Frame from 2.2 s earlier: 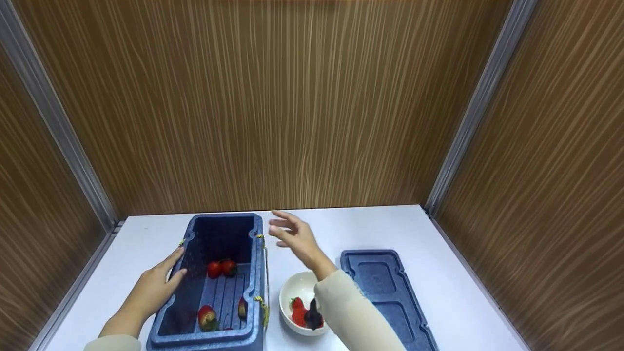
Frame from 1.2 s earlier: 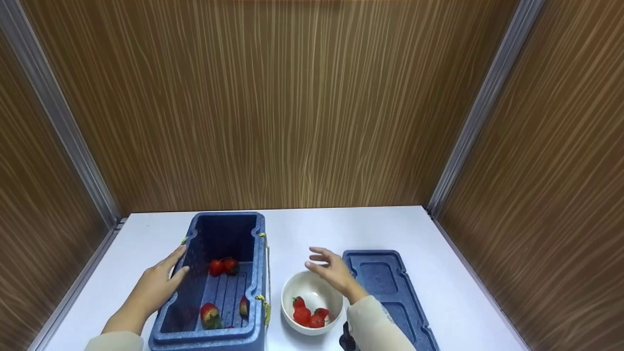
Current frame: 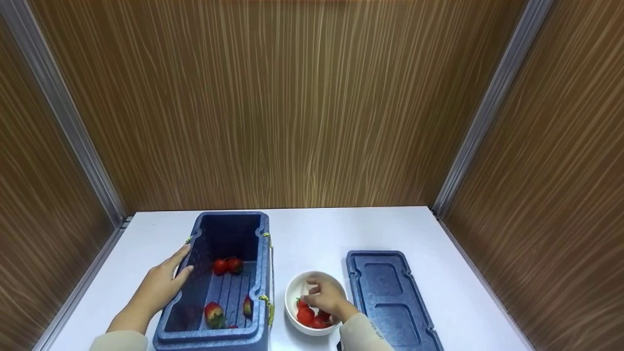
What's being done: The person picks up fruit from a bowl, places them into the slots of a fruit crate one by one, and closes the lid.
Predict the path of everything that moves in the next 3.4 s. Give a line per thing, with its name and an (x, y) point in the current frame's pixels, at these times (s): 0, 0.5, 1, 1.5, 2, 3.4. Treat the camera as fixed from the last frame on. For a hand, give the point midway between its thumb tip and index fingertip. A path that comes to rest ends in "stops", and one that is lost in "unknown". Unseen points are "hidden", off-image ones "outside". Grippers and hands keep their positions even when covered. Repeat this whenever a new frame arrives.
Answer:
small strawberry with green leaves: (302, 304) (297, 303) (295, 303) (294, 286) (300, 261) (258, 238)
right hand: (309, 288) (303, 296) (299, 299) (300, 282) (306, 256) (264, 233)

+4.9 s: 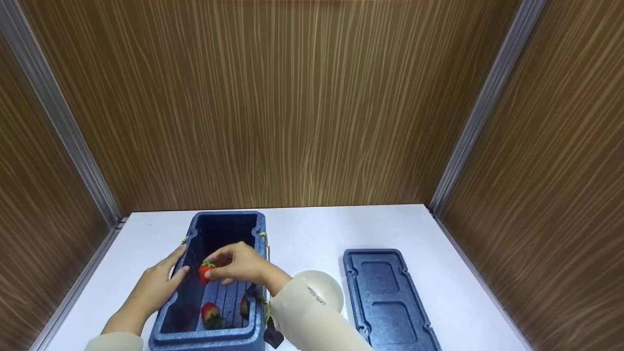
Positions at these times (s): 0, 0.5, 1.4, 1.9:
small strawberry with green leaves: (206, 272) (209, 305) stops
right hand: (211, 269) (209, 276) (222, 241) (268, 218)

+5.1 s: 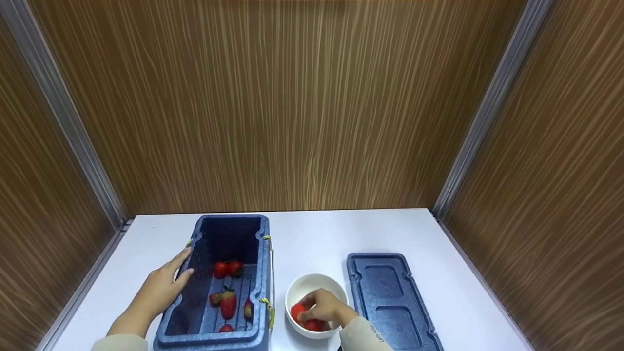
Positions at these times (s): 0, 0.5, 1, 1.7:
round red fruit with stem: (299, 312) (298, 295) (301, 269) (295, 238)
right hand: (304, 311) (304, 293) (307, 267) (300, 236)

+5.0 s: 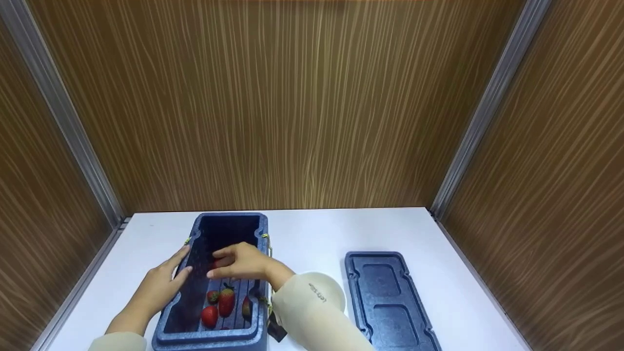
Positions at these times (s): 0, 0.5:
right hand: (216, 263) (235, 232)

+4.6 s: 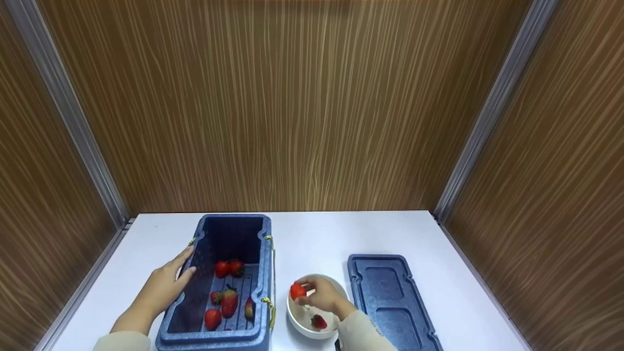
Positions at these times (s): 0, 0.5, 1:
round red fruit with stem: (297, 292) (297, 261) (291, 238)
right hand: (300, 291) (300, 259) (293, 236)

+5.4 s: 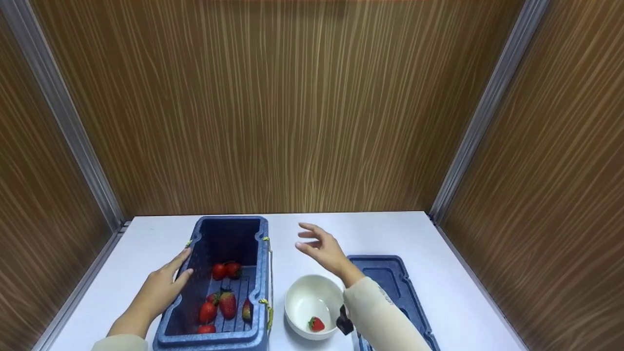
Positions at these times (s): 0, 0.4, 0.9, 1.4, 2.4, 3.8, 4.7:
small red strawberry: (316, 325) (316, 325) (316, 325) (316, 325) (301, 321) (302, 289) (293, 246)
right hand: (303, 232) (317, 252) (320, 278) (316, 297) (305, 318) (307, 287) (295, 244)

